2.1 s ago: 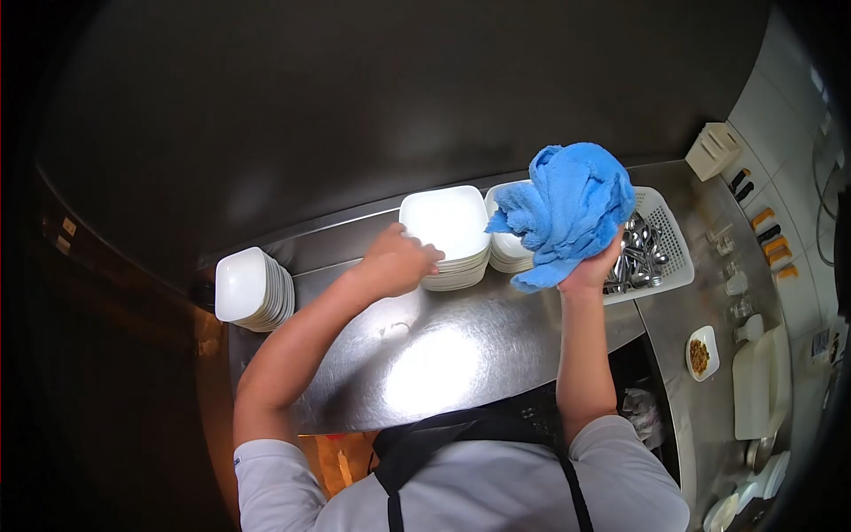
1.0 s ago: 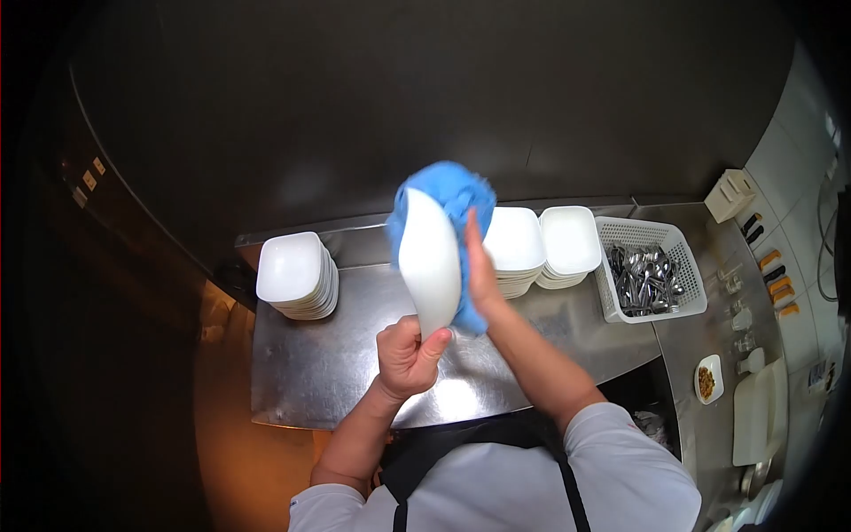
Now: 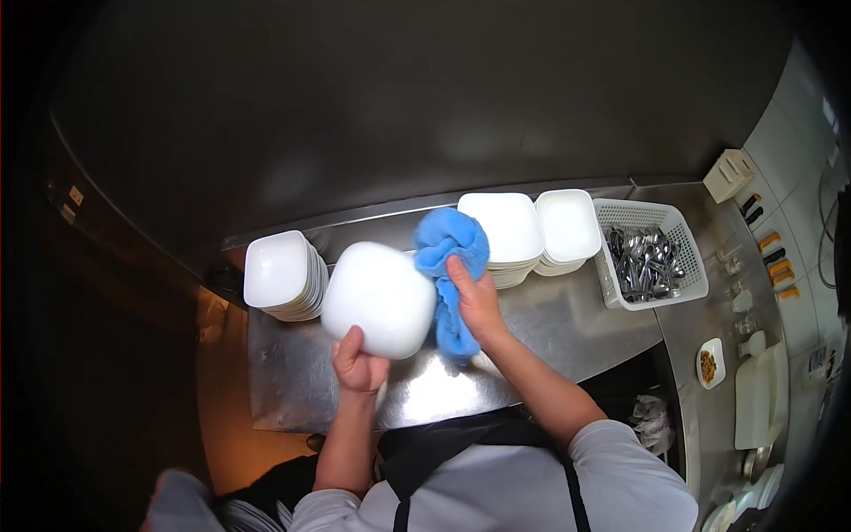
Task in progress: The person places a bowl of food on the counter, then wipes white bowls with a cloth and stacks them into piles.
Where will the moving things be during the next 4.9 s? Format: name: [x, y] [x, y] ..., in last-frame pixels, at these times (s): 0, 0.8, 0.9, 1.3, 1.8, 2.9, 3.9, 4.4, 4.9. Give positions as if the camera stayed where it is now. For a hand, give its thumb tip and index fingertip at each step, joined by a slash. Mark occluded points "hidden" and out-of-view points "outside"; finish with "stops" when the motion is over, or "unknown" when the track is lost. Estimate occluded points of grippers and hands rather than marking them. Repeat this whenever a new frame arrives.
blue cloth: [452, 259] [578, 249] [576, 220] [482, 214] [480, 215] [571, 220] [481, 246] [479, 243] [474, 232]
white square bowl: [378, 299] [361, 281] stops
white square bowl: [503, 226] [503, 226] [503, 226] [503, 226] [503, 226] [521, 202] [433, 268] [421, 302] [431, 324]
left hand: [355, 328]/[360, 291] [384, 313]/[376, 292] [419, 311]/[387, 268] [502, 268]/[484, 230] [515, 266]/[462, 219] [535, 264]/[542, 246] [454, 295]/[465, 283] [453, 340]/[445, 311] [447, 360]/[450, 323]
right hand: [453, 263]/[447, 253] [601, 264]/[586, 247] [566, 251]/[562, 230] [456, 236]/[473, 216] [472, 232]/[492, 217] [553, 253]/[543, 227] [477, 291]/[481, 256] [487, 261]/[460, 258] [493, 246]/[464, 242]

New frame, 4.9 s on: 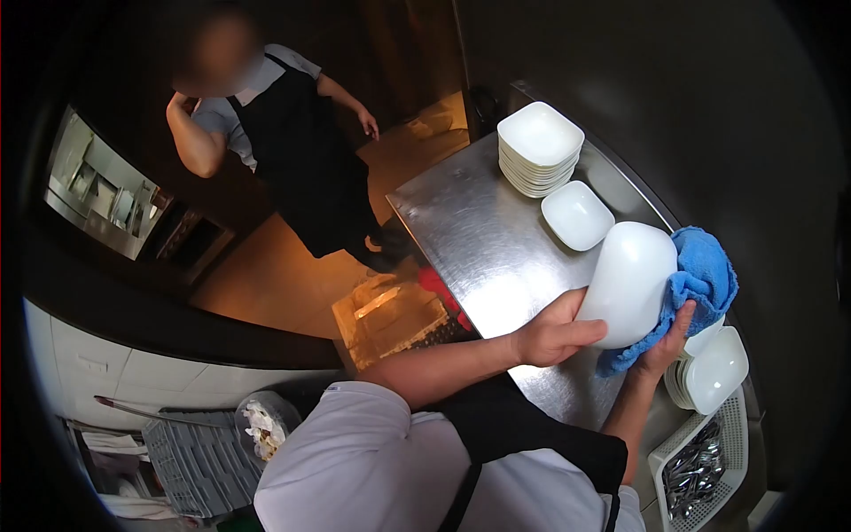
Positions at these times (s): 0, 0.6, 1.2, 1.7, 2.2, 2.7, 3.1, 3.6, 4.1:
blue cloth: [694, 282] [711, 286] [725, 363] [712, 380] [752, 367] [710, 288] [724, 279] [727, 310] [740, 441]
white square bowl: [629, 283] [644, 258] [586, 218] [586, 212] [587, 217] [593, 211] stops
white square bowl: [705, 335] [705, 335] [705, 335] [705, 335] [705, 335] [705, 335] [705, 335] [705, 335] [696, 313]
left hand: [604, 317]/[633, 302] [613, 289]/[637, 272] [557, 244]/[571, 240] [560, 236]/[574, 235] [558, 234]/[566, 238] [660, 349]/[673, 272] [680, 350]/[678, 261] [678, 351]/[699, 271] [669, 340]/[671, 332]
right hand: [693, 305]/[680, 279] [687, 308]/[687, 289] [721, 399]/[729, 365] [707, 420]/[718, 389] [750, 395]/[758, 376] [683, 295]/[699, 299] [713, 285]/[714, 286] [757, 313]/[735, 291] [732, 484]/[749, 446]

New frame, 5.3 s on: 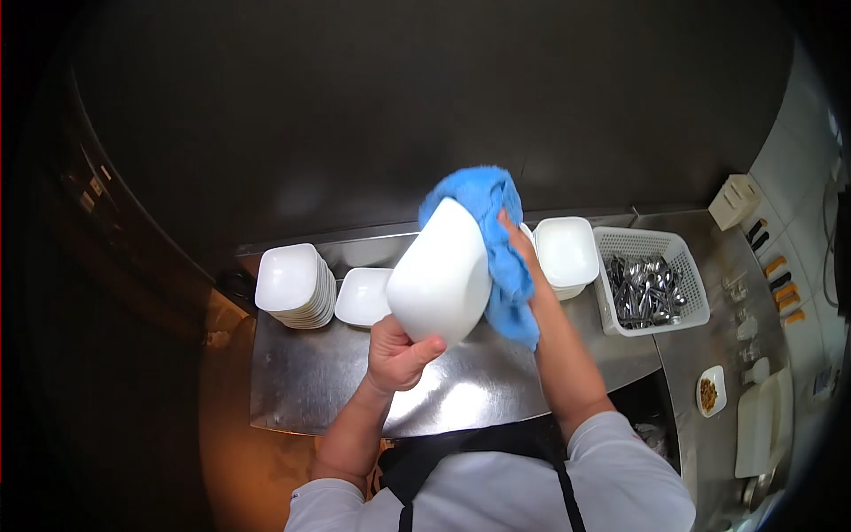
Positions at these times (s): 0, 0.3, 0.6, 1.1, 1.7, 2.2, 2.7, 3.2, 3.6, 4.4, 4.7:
blue cloth: [489, 226] [474, 224] [457, 300] [523, 215] [532, 226] [474, 245] [490, 242] [619, 249] [552, 221] [444, 274] [488, 233]
white square bowl: [439, 273] [426, 283] [396, 252] [390, 298] [371, 284] stops
white square bowl: [527, 242] [527, 242] [527, 242] [527, 242] [527, 242] [527, 242] [527, 242] [524, 251] [486, 236] [385, 249] [413, 278]
left hand: [436, 340]/[442, 315] [400, 310]/[410, 279] [374, 280]/[381, 255] [400, 341]/[405, 318] [437, 310]/[405, 273] [507, 292]/[441, 246] [508, 294]/[453, 239] [521, 279]/[526, 269] [492, 293]/[500, 271] [385, 283]/[388, 263] [377, 306]/[383, 273]
right hand: [488, 214]/[477, 212] [465, 219]/[458, 211] [422, 302]/[441, 267] [534, 204]/[531, 192] [518, 237]/[520, 227] [470, 262]/[478, 258] [504, 217]/[480, 225] [594, 269]/[600, 245] [508, 268]/[512, 246] [420, 297]/[422, 268] [467, 254]/[470, 236]

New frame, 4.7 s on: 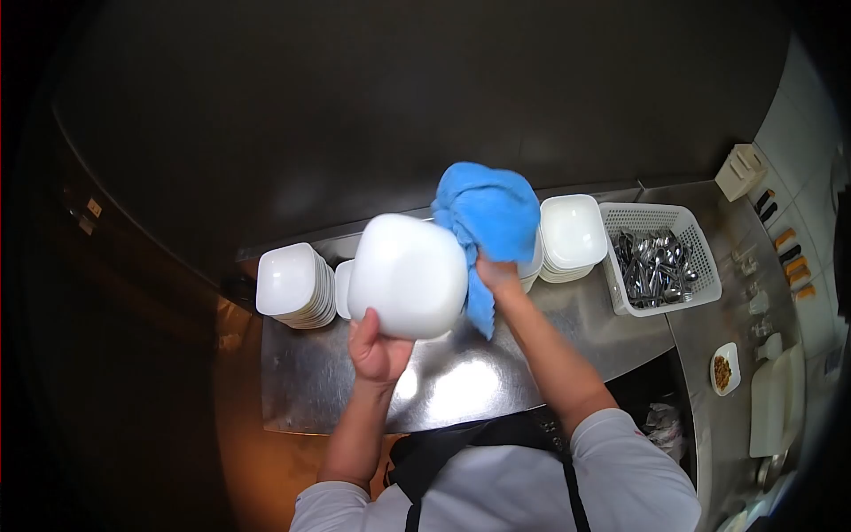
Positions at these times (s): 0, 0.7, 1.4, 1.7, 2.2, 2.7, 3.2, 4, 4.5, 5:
blue cloth: [487, 219] [567, 235] [481, 229] [510, 200] [483, 211] [520, 229] [601, 257] [456, 225] [513, 266] [493, 237]
white square bowl: [408, 275] [365, 282] [365, 285] [365, 285] [365, 285] [365, 285] [365, 285] [365, 285] hidden hidden
white square bowl: [532, 253] [532, 253] [532, 253] [532, 253] [532, 253] [532, 253] [557, 233] [424, 262] [361, 280] [365, 283]
left hand: [372, 308]/[377, 272] [404, 307]/[384, 275] [483, 248]/[457, 222] [515, 297]/[476, 250] [510, 283]/[440, 251] [503, 281]/[454, 245] [521, 260]/[522, 263] [458, 318]/[457, 304] [370, 317]/[379, 309] [505, 287]/[471, 251]
right hand: [466, 243]/[468, 224] [534, 256]/[534, 239] [497, 286]/[521, 221] [509, 217]/[521, 178] [489, 243]/[495, 206] [550, 231]/[529, 220] [589, 281]/[609, 262] [456, 243]/[441, 238] [534, 264]/[524, 251] [474, 260]/[488, 230]

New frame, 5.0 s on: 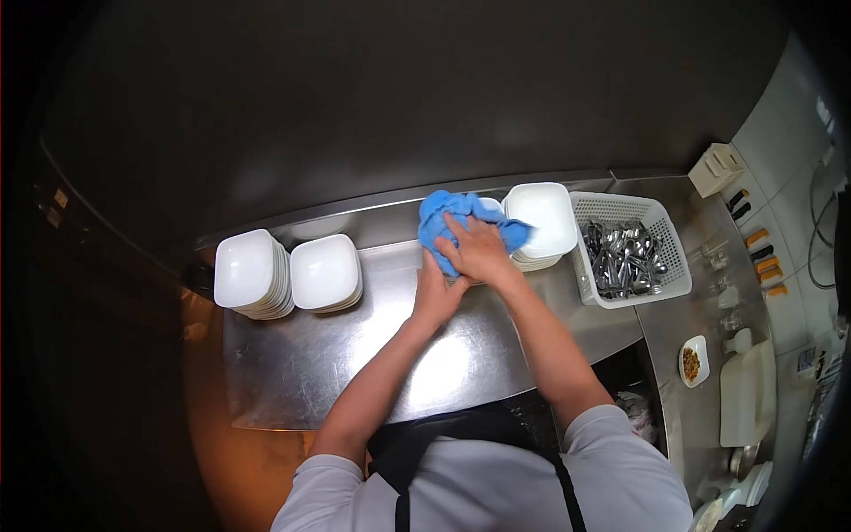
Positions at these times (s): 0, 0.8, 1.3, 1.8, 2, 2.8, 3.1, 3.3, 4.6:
blue cloth: [459, 223] [451, 244] [566, 227] [419, 266] [442, 213] [522, 203] [460, 218] [434, 236] [518, 182]
white square bowl: [487, 213] [487, 213] [489, 227] [431, 197] [414, 242] [322, 265] stops
left hand: [470, 276]/[436, 238] [468, 276]/[428, 236] [493, 256]/[491, 252] [403, 281]/[410, 256] [436, 306]/[432, 282] [353, 298]/[344, 269] [475, 275]/[444, 241] [467, 281]/[436, 242] [499, 281]/[507, 261]
right hand: [439, 247]/[454, 216] [453, 224]/[446, 215] [550, 250]/[569, 223] [414, 296]/[436, 250] [442, 216]/[425, 207] [524, 206]/[534, 183] [431, 252]/[451, 218] [427, 251]/[435, 228] [517, 200]/[506, 189]

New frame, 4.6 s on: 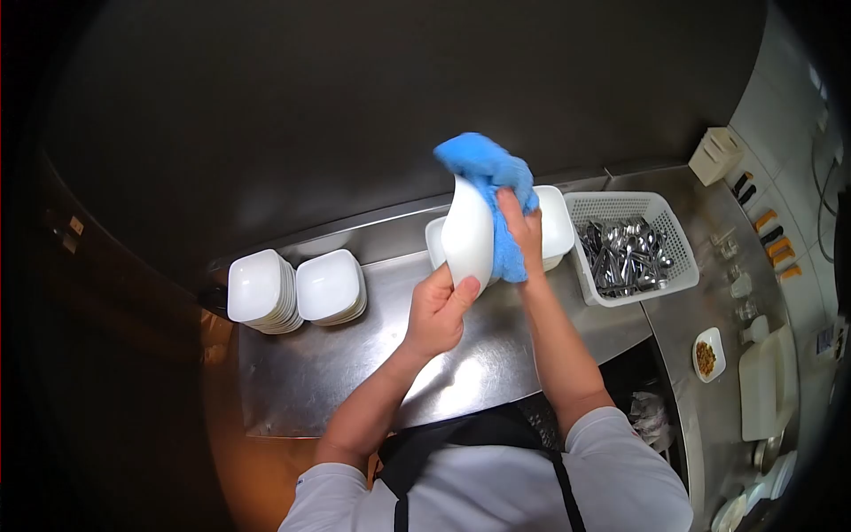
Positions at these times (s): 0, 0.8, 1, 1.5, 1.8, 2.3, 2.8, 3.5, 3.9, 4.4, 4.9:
blue cloth: [495, 186] [416, 276] [473, 249] [473, 213] [429, 243] [457, 228] [464, 249] [382, 205] [385, 311] [463, 300] [429, 256]
white square bowl: [467, 234] [325, 262] [322, 278] [325, 282] [325, 282] [325, 282] [325, 282] [325, 282] hidden hidden hidden
white square bowl: [437, 242] [437, 242] [437, 242] [437, 242] [437, 242] [437, 242] [403, 262] [364, 286] [309, 275] [317, 280] [327, 280]
left hand: [474, 281]/[483, 262] [345, 299]/[349, 282] [333, 310]/[340, 302] [468, 289]/[433, 256] [471, 285]/[431, 250] [462, 273]/[419, 239] [475, 282]/[480, 263] [387, 331]/[394, 321] [330, 307]/[334, 297] [347, 309]/[340, 283] [474, 294]/[454, 262]
right hand: [493, 204]/[485, 195] [442, 242]/[409, 242] [506, 219]/[474, 210] [440, 251]/[459, 220] [417, 259]/[435, 233] [463, 211]/[450, 216] [467, 279]/[489, 245] [393, 227]/[380, 219] [409, 288]/[400, 285] [466, 298]/[466, 280] [424, 267]/[440, 248]

